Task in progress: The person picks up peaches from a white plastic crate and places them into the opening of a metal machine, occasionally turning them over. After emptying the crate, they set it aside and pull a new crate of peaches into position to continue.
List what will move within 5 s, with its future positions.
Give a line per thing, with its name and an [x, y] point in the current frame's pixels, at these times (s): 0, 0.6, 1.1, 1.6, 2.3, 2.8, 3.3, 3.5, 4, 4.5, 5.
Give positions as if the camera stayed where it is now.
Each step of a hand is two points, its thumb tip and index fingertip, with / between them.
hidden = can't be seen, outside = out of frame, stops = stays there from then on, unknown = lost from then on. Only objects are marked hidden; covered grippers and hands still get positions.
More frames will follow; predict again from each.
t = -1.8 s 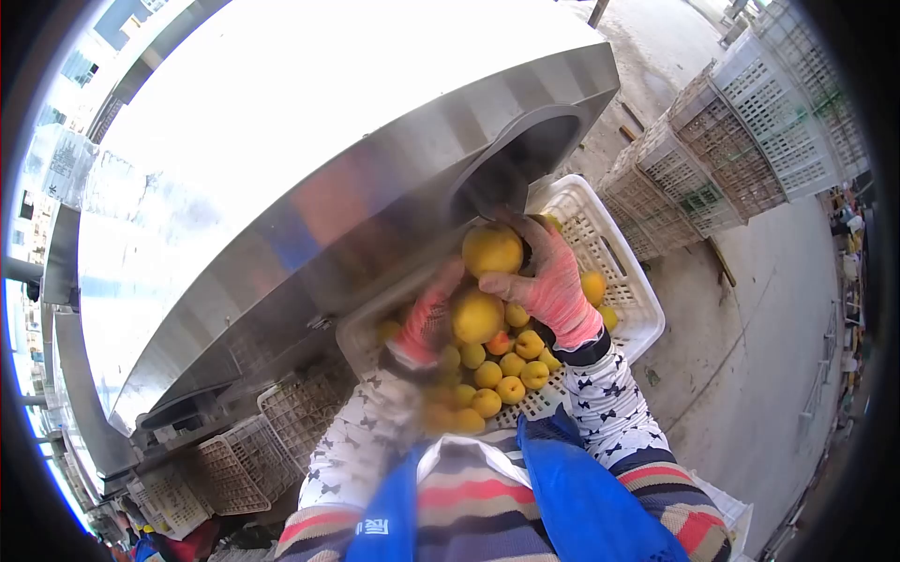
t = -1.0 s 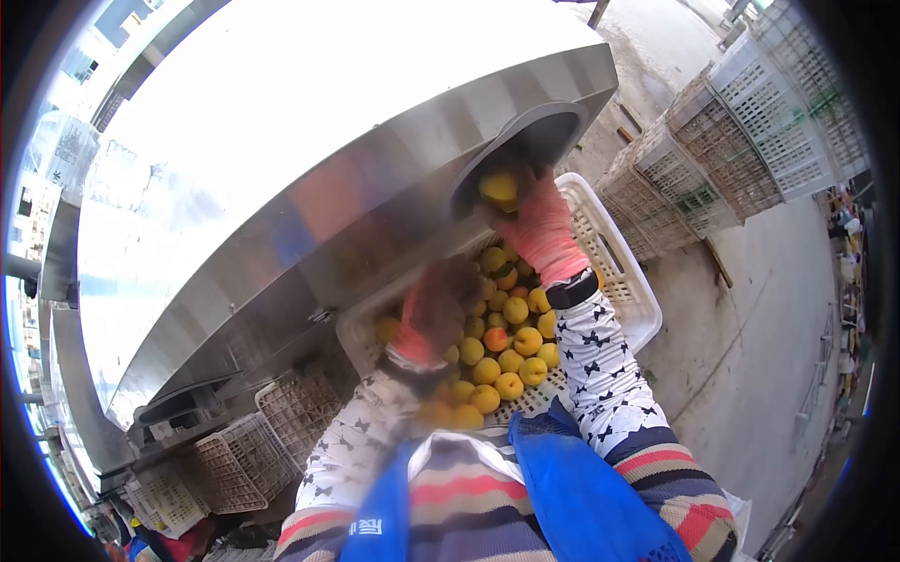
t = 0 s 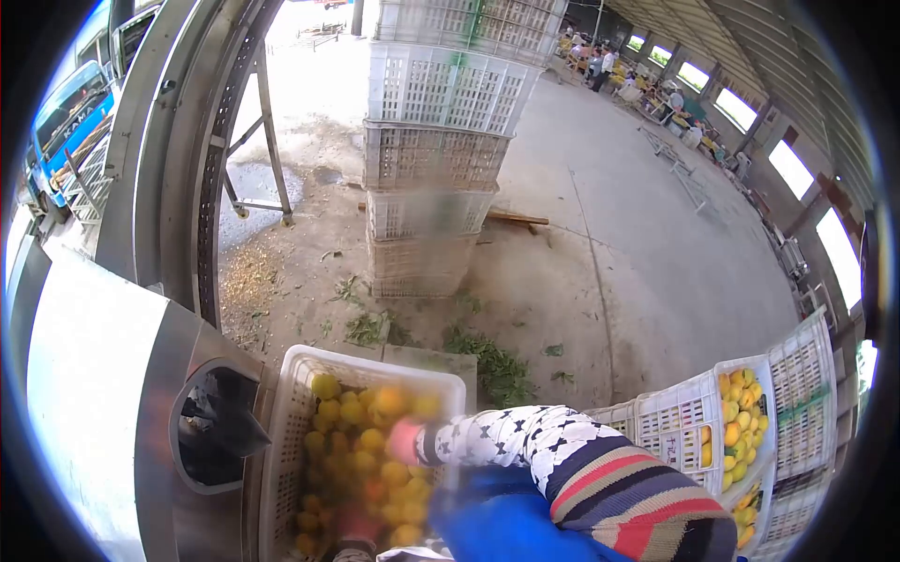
orange-yellow peach: [390, 402] [388, 399] [344, 460] [243, 520] [214, 475] hidden hidden hidden hidden hidden hidden
yellow peach: hidden hidden hidden [272, 545] [249, 512] [256, 507] [234, 435] [201, 424] hidden hidden hidden
greenish-yellow peach: hidden hidden [354, 501] outside [281, 539] [278, 542] [276, 519] [271, 514] [268, 509] hidden hidden
left hand: [387, 522]/[360, 502] [385, 506]/[359, 487] [355, 510]/[353, 500] outside/[281, 526] [236, 530]/[255, 498] [243, 525]/[247, 496] [277, 514]/[263, 501] [262, 517]/[261, 500] [264, 525]/[247, 499] [306, 513]/[304, 503] [358, 496]/[349, 492]
right hand: [417, 456]/[412, 452] [403, 449]/[405, 443] [385, 468]/[339, 416] [272, 503]/[240, 434] [246, 465]/[223, 422] [281, 529]/[241, 473] [243, 452]/[222, 409] [223, 456]/[199, 409] [285, 530]/[254, 482] [218, 434]/[212, 400] [368, 477]/[358, 458]

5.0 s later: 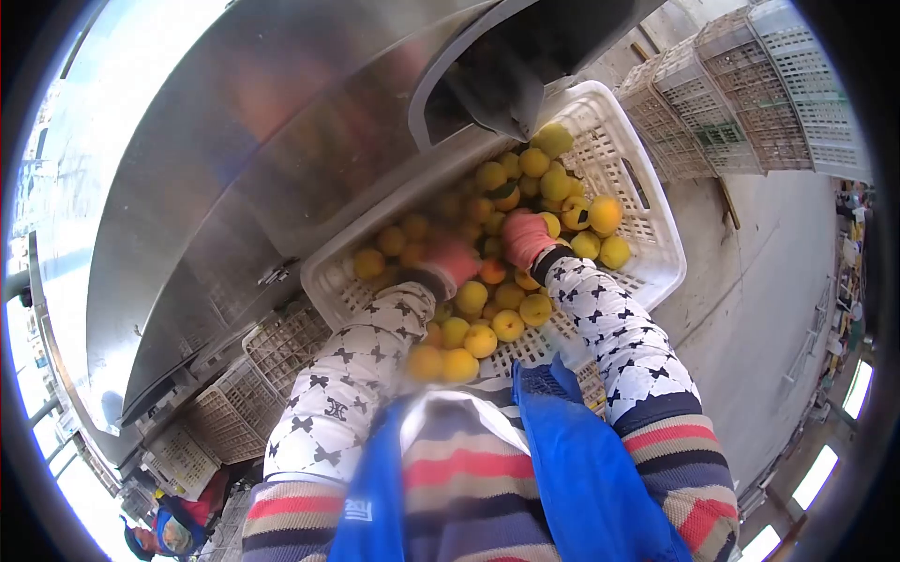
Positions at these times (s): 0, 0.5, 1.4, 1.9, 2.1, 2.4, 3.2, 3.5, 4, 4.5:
yellow peach with a leaf: hidden hidden [525, 221] [547, 214] [490, 74] hidden hidden hidden hidden hidden
red-blushed orange peach: [491, 271] [492, 264] [494, 249] [474, 200] [453, 197] [466, 201] hidden hidden hidden hidden
blushed yellow peach: hidden hidden [481, 284] [472, 268] [459, 267] [462, 279] [460, 213] [481, 221] hidden hidden
left hand: [482, 267]/[471, 253] [496, 283]/[498, 261] [495, 260]/[501, 253] [446, 206]/[487, 196] [424, 211]/[468, 192] [451, 235]/[461, 168] [417, 198]/[446, 168] [492, 194]/[488, 159] [470, 249]/[478, 253] [534, 279]/[520, 255]
right hand: [507, 257]/[513, 230] [508, 141]/[545, 67] [533, 238]/[531, 215] [528, 255]/[562, 151] [489, 105]/[505, 62] [498, 179]/[509, 105] [469, 137]/[498, 70] [472, 284]/[487, 157] [480, 82]/[491, 41] [549, 249]/[538, 221]

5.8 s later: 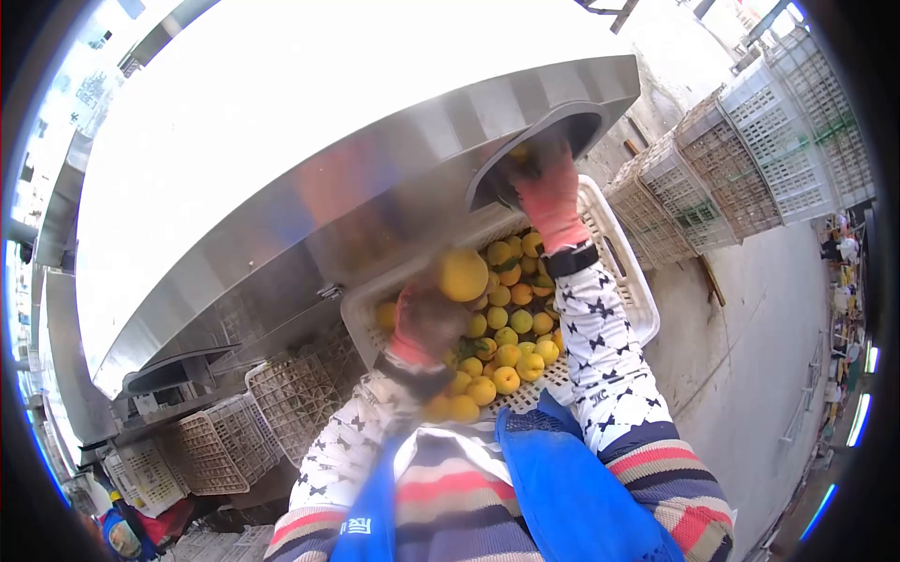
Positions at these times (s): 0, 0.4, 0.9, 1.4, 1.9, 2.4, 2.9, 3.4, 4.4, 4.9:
pale yellow peach: [461, 274] [505, 269] [512, 169] hidden hidden hidden hidden hidden hidden hidden
yellow peach: hidden hidden hidden hidden hidden hidden [488, 325] [582, 273] hidden hidden
left hand: [460, 277]/[469, 252] [482, 286]/[488, 265] [382, 321]/[348, 317] [365, 332]/[350, 333] [367, 330]/[345, 333] [477, 403]/[460, 388] [484, 409]/[468, 397] [456, 361]/[423, 350] [481, 338]/[455, 325] [408, 357]/[434, 342]
right hand: [502, 175]/[524, 139] [511, 306]/[507, 236] [508, 185]/[529, 146] [451, 341]/[446, 327] [439, 337]/[438, 324] [437, 349]/[423, 332] [495, 325]/[474, 314] [599, 280]/[570, 249] [533, 288]/[530, 272] [517, 378]/[504, 366]

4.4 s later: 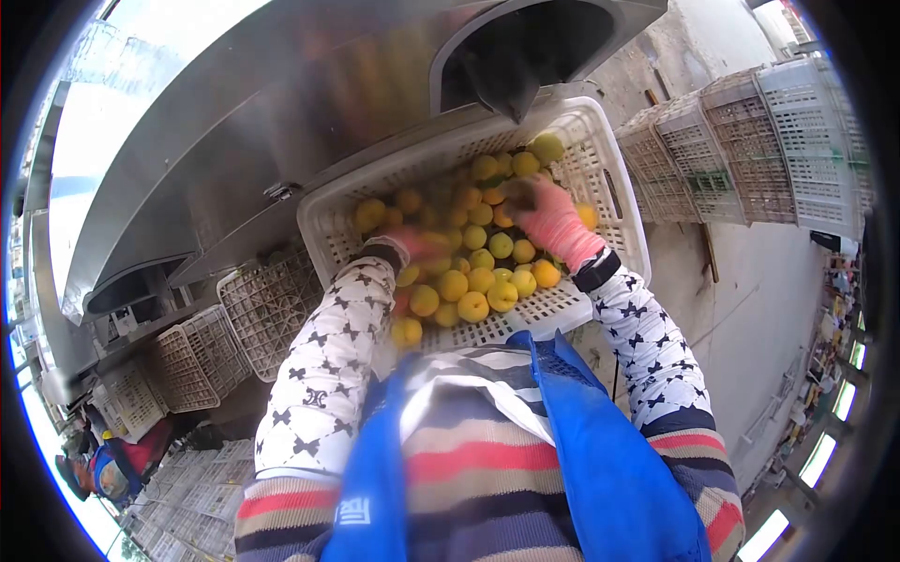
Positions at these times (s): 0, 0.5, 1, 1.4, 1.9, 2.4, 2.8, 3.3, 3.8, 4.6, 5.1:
golden peach: hidden hidden [480, 251] [532, 108] hidden hidden hidden hidden hidden hidden hidden
orange peach: hidden [381, 269] [375, 275] [403, 198] [398, 191] [429, 150] [469, 146] [509, 28] hidden hidden hidden
bright yellow peach: hidden [397, 326] [396, 328] [426, 271] [413, 264] [431, 224] [449, 222] [439, 168] [460, 188] hidden hidden
yellow peach: hidden [410, 277] [412, 280] [460, 210] [460, 180] [507, 79] hidden hidden hidden hidden hidden
orange-yellow peach: hidden hidden hidden hidden hidden hidden hidden hidden hidden [544, 274] [549, 251]
left hand: [449, 256]/[425, 239] [349, 269]/[389, 255] [323, 280]/[400, 258] [336, 205]/[442, 190] [318, 200]/[435, 169] [386, 158]/[449, 158] [426, 141]/[475, 139] [472, 184]/[446, 156] [419, 140]/[479, 144] [478, 276]/[468, 268] [484, 317]/[483, 284]
right hand: [511, 208]/[510, 190] [487, 307]/[475, 291] [500, 264]/[470, 230] [517, 131]/[551, 88] [469, 204]/[491, 130] [486, 99]/[522, 54] [460, 176]/[490, 97] [480, 84]/[512, 35] [451, 248]/[464, 130] [536, 127]/[548, 99] [549, 284]/[543, 277]

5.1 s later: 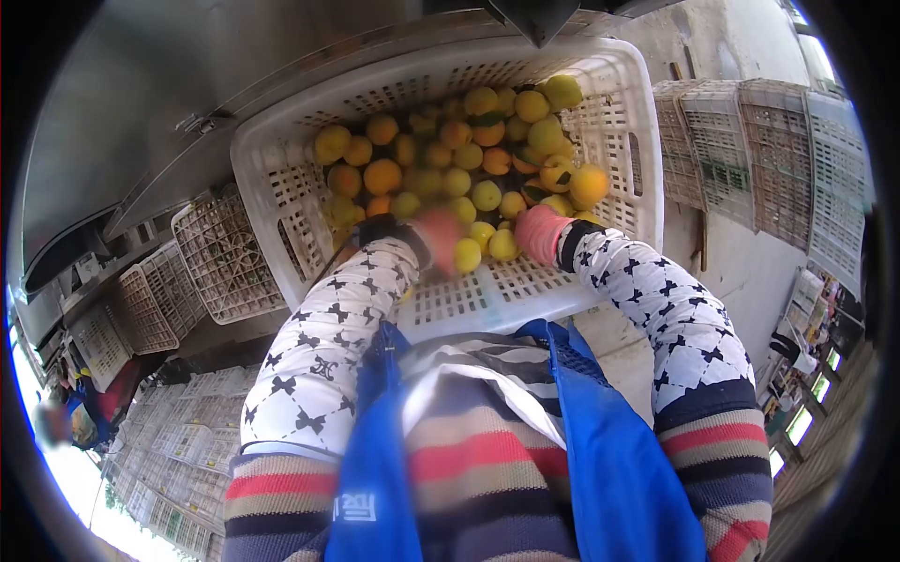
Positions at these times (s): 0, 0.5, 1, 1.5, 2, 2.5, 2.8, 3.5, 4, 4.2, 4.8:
orange-yellow peach: [548, 221] [566, 189] outside outside hidden hidden hidden hidden hidden hidden hidden
yellow peach: hidden hidden hidden hidden [465, 200] outside hidden hidden hidden hidden hidden
greenish peach with leaves: hidden hidden hidden hidden [418, 147] [419, 153] [434, 108] outside hidden hidden hidden
yellow peach: hidden hidden hidden hidden hidden [346, 119] [331, 80] [390, 92] [498, 79] outside outside
golden creased peach: hidden hidden hidden hidden [378, 214] [362, 229] [351, 230] [380, 204] [421, 192] [421, 141] [403, 114]
left hand: [455, 280]/[460, 239] [453, 286]/[453, 245] [444, 246]/[433, 201] [444, 244]/[425, 218] [407, 148]/[431, 158] [267, 120]/[413, 110] [250, 98]/[423, 72] [362, 112]/[423, 104] [441, 88]/[468, 55] [415, 93]/[440, 65] [431, 126]/[421, 104]
right hand: [538, 251]/[531, 241] [595, 215]/[551, 162] [526, 27]/outside outside [474, 222]/[473, 189] outside [444, 126]/[514, 31] outside [471, 122]/[517, 11] outside outside

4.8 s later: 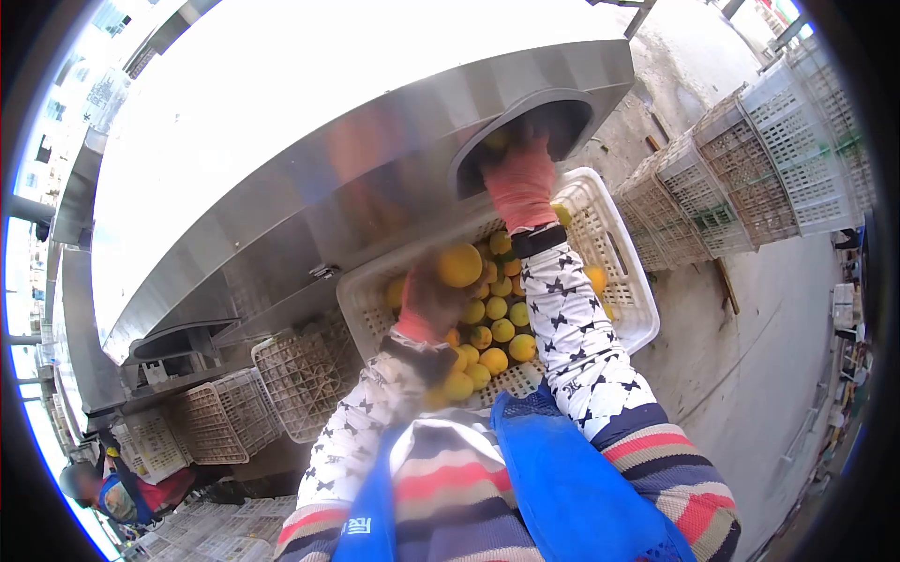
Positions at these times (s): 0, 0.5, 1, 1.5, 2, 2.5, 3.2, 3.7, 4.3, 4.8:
white plastic crate of peaches: [498, 298] [498, 298] [498, 298] [498, 298] [498, 298] [498, 298] [498, 298] [540, 279] [576, 257] [574, 258]
golden creased peach: [458, 264] [505, 162] hidden hidden hidden hidden hidden hidden hidden hidden
yellow peach: hidden hidden hidden [524, 249] [528, 227] hidden hidden hidden hidden hidden
blushed yellow peach: hidden hidden hidden hidden [494, 263] [458, 236] hidden hidden hidden hidden
left hand: [475, 269]/[467, 257] [457, 258]/[469, 255] [430, 283]/[418, 280] [429, 293]/[419, 278] [494, 246]/[508, 233] [467, 237]/[468, 226] [521, 295]/[524, 287] [603, 303]/[592, 266] [616, 306]/[616, 277] [612, 312]/[611, 281]
right hand: [484, 164]/[517, 130] [494, 181]/[521, 142] [513, 252]/[523, 235] [536, 240]/[516, 230] [515, 233]/[536, 187] [482, 161]/[511, 129] [556, 221]/[593, 171] [635, 305]/[642, 292] [650, 313]/[653, 307] [650, 308]/[650, 304]

